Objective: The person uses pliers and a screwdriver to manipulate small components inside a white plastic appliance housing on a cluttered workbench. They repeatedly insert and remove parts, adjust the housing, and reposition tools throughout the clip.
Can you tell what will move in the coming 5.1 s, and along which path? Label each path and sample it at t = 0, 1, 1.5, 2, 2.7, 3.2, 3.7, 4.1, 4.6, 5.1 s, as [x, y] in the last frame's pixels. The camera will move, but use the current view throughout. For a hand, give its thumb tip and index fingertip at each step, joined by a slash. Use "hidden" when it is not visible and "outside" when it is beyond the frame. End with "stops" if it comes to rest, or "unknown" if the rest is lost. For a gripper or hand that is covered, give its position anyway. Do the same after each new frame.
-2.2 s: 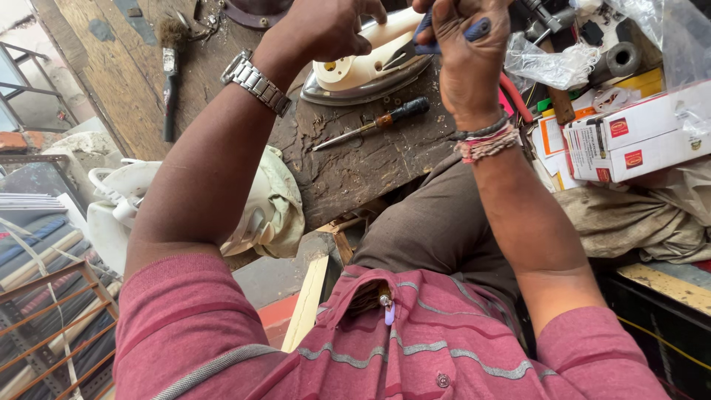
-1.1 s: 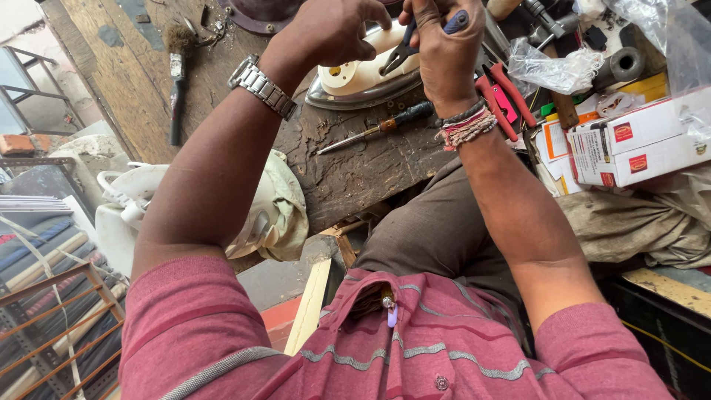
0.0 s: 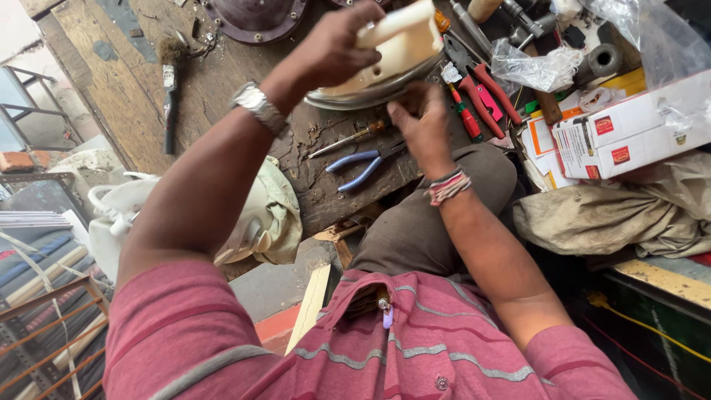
clothes iron with cream plastic housing: [380, 61] [379, 31] [373, 69] [409, 32] [377, 42] [372, 49] [373, 45] [374, 38] [373, 43] [395, 29]
right hand: [389, 103]/[406, 85] [406, 89]/[385, 8] [407, 104]/[382, 41] [388, 89]/[406, 13] [411, 67]/[402, 47] [395, 67]/[415, 57] [385, 54]/[392, 50] [383, 49]/[394, 49] [381, 61]/[385, 50] [472, 7]/outside

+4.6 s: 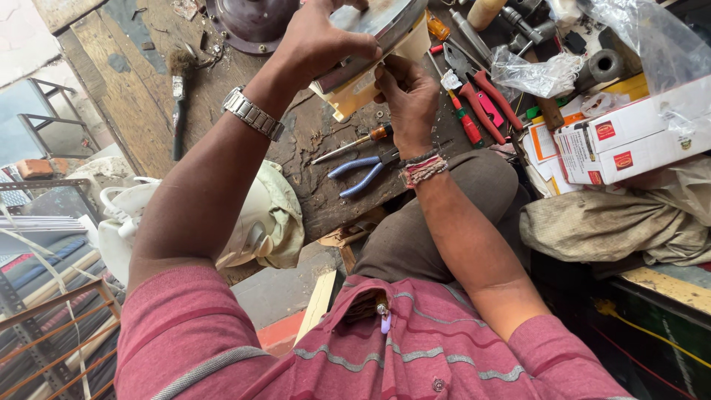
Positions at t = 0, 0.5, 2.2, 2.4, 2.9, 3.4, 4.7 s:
clothes iron with cream plastic housing: [372, 50] [393, 37] [354, 58] [357, 54] [364, 51] [371, 51] [366, 95]
left hand: [369, 53]/[358, 11] [354, 11]/[377, 1] outside outside outside outside [330, 28]/[323, 31]
right hand: [380, 68]/[384, 57] [470, 15]/[448, 6] [398, 71]/[394, 61] [400, 70]/[400, 57] [416, 62]/[413, 53] [427, 119]/[423, 108] [352, 46]/[349, 37]

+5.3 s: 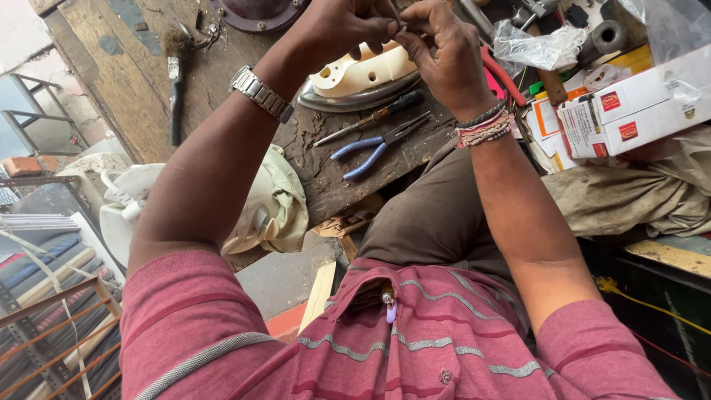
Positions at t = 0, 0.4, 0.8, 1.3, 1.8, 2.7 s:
clothes iron with cream plastic housing: [361, 77] [361, 77] [375, 68] [362, 64] [358, 61] [352, 63]
left hand: [394, 26]/[396, 25] [399, 36]/[396, 30] [372, 56]/[367, 43] [363, 56]/[354, 30] [357, 47]/[354, 24] [354, 57]/[356, 24]
right hand: [394, 35]/[407, 17] [419, 35]/[426, 25] [456, 57]/[458, 51] [447, 62]/[449, 68] [387, 77]/[394, 72] [368, 79]/[366, 72]

